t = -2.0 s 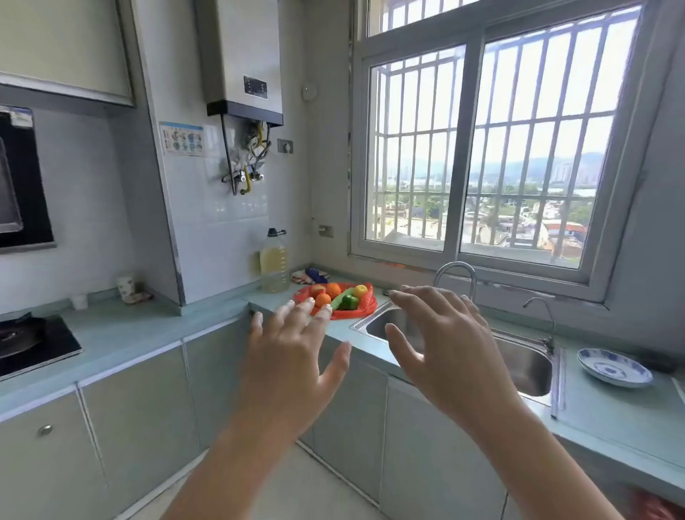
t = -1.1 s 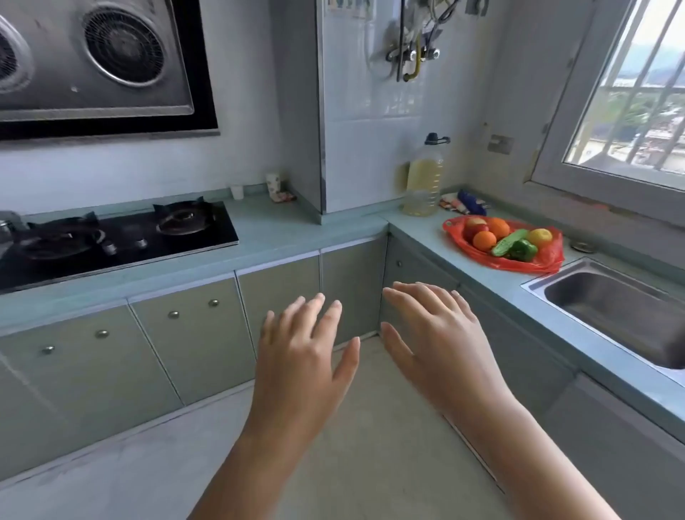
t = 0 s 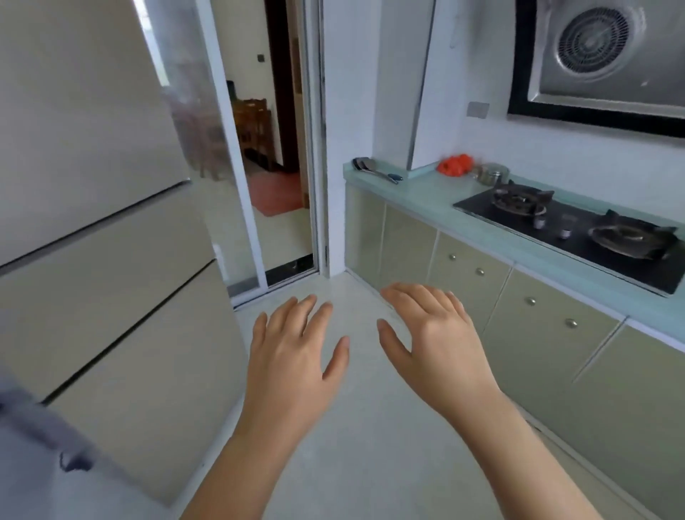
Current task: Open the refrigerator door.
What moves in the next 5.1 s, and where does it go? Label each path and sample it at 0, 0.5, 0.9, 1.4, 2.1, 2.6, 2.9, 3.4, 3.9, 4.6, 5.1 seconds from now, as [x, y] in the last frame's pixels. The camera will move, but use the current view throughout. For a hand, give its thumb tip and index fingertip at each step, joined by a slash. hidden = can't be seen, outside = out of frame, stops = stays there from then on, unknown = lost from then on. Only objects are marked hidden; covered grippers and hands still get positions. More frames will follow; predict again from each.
upper refrigerator door: [75, 118] [75, 118] [75, 118] [75, 118] [16, 103] [58, 113] [66, 117] [179, 109] [226, 98] [249, 88] [239, 70]
left hand: [341, 337]/[323, 317] [21, 327]/[21, 309] outside outside outside outside [63, 246]/[31, 218] [195, 230]/[184, 201] [157, 216]/[145, 191] [238, 174]/[233, 157] [281, 155]/[277, 149]
right hand: [385, 318]/[385, 298] [85, 296]/[104, 275] outside outside outside [10, 249]/outside [88, 252]/[80, 229] [218, 215]/[220, 200] [184, 205]/[179, 187] [269, 181]/[258, 159] [297, 156]/[300, 143]

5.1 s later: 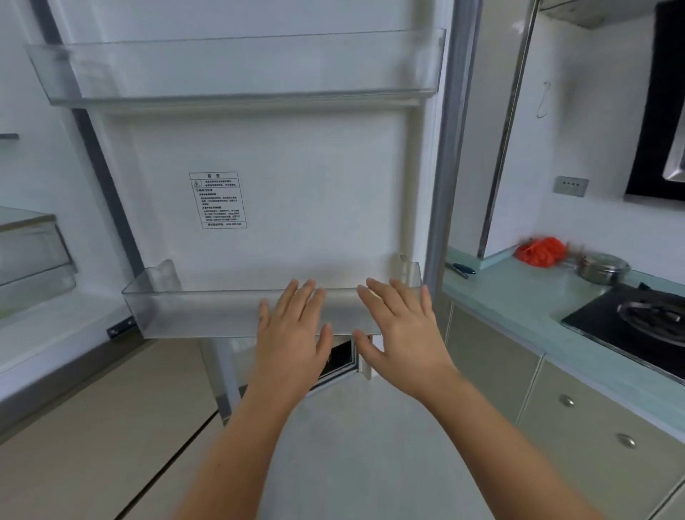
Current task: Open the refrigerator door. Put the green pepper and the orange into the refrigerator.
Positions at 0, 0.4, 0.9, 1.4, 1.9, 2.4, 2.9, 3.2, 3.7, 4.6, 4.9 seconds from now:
upper refrigerator door: [268, 172] [259, 157] [290, 185] stops
left hand: [327, 324]/[320, 300] [345, 307]/[337, 274] [390, 293]/[386, 278] [649, 399]/[662, 381] unknown
right hand: [358, 328]/[363, 293] [368, 284]/[371, 257] [411, 278]/[413, 258] outside unknown

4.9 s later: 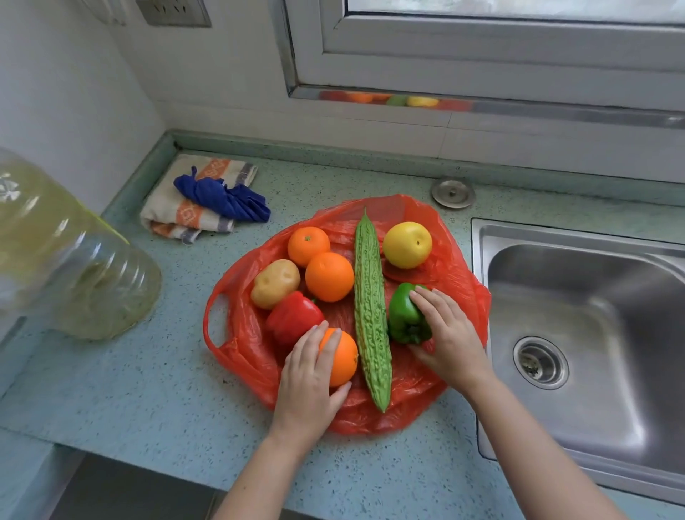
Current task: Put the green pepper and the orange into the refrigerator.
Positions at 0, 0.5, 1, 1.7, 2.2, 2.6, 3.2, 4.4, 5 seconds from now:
green bell pepper: [409, 314] [417, 311] [543, 337] hidden hidden hidden hidden hidden hidden
orange: [335, 357] [332, 358] [405, 311] hidden hidden hidden hidden hidden hidden
left hand: [351, 389]/[338, 329] [354, 374]/[324, 323] [438, 353]/[397, 264] unknown
right hand: [412, 349]/[410, 292] [407, 340]/[427, 283] [510, 368]/[563, 306] unknown

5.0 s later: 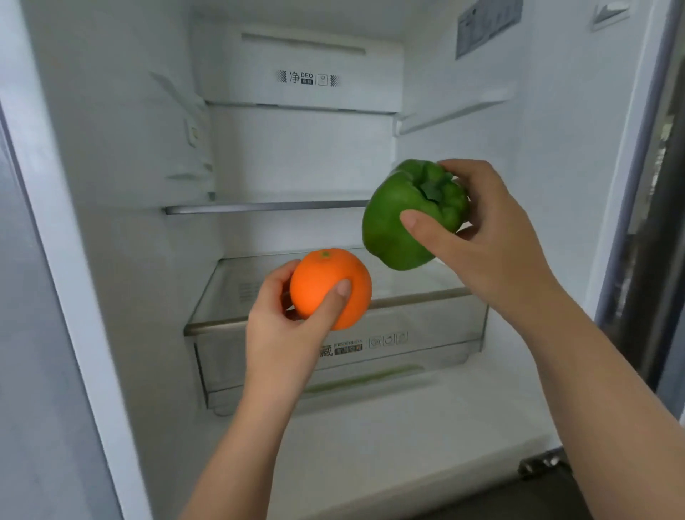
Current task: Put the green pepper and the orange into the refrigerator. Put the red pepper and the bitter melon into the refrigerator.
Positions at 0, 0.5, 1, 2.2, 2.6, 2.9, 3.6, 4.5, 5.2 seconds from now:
green bell pepper: [413, 214] [334, 147] [296, 163] [292, 163] [292, 163] [292, 163] hidden hidden hidden
orange: [331, 288] [298, 266] [290, 264] [286, 262] [286, 262] [286, 262] hidden hidden hidden
left hand: [350, 282]/[309, 256] [313, 259]/[286, 242] [303, 251]/[280, 244] [295, 249]/[256, 216] [322, 274]/[306, 244] [385, 325]/[376, 293] unknown
right hand: [404, 212]/[429, 163] [321, 132]/[333, 107] [283, 144]/[292, 130] [296, 160]/[322, 116] [340, 197]/[356, 155] [414, 291]/[427, 257] unknown

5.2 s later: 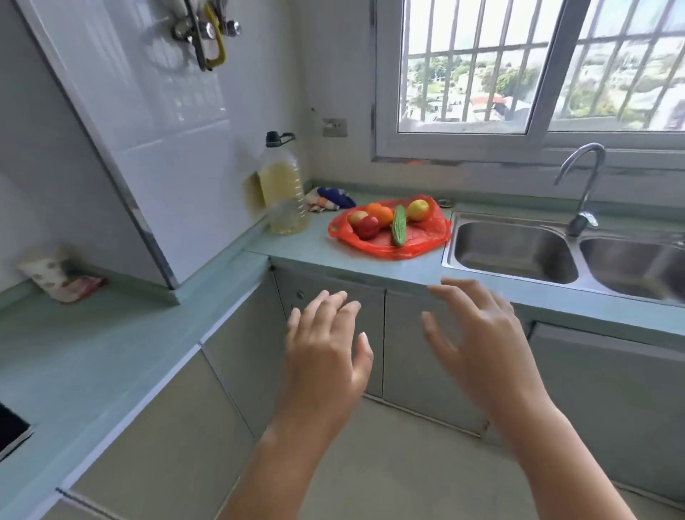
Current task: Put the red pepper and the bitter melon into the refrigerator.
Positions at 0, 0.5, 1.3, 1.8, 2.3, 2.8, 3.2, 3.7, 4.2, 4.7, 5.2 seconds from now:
red bell pepper: [366, 227] [366, 227] [366, 227] [370, 226] [369, 233] [373, 216] [389, 176] [461, 193] [653, 329] hidden hidden
bitter melon: [399, 225] [399, 225] [399, 225] [400, 226] [400, 230] [403, 217] [418, 195] [488, 214] outside hidden hidden
left hand: [360, 335]/[354, 307] [374, 241]/[370, 231] [364, 213]/[361, 205] [376, 221]/[369, 212] [376, 233]/[368, 219] [378, 211]/[368, 199] [387, 170]/[387, 164] [448, 191]/[465, 177] [609, 307]/outside unknown
right hand: [427, 314]/[432, 294] [415, 236]/[420, 227] [389, 208]/[395, 203] [392, 223]/[403, 215] [391, 229]/[402, 217] [394, 216]/[406, 204] [405, 195]/[420, 178] [469, 210]/[499, 189] [673, 412]/outside unknown

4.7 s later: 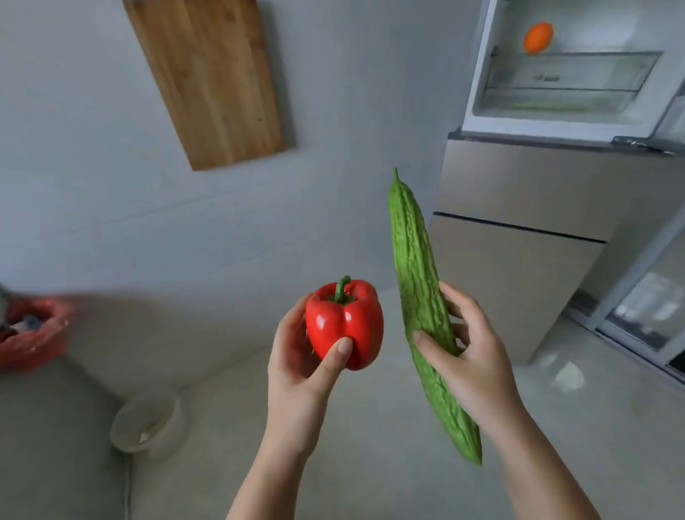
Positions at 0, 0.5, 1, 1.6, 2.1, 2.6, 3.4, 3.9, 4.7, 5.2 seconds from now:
red bell pepper: [345, 323] [440, 170] [515, 126] [582, 50] outside outside outside outside stops
bitter melon: [428, 319] [502, 172] [566, 132] [631, 43] outside outside outside outside outside outside
left hand: [356, 346]/[322, 294] [444, 178]/[427, 159] [519, 131]/[505, 117] [586, 57]/[572, 38] outside outside outside outside outside outside
right hand: [412, 334]/[432, 280] [495, 174]/[516, 152] [560, 135]/[580, 116] [623, 46]/[638, 27] outside outside outside outside outside outside

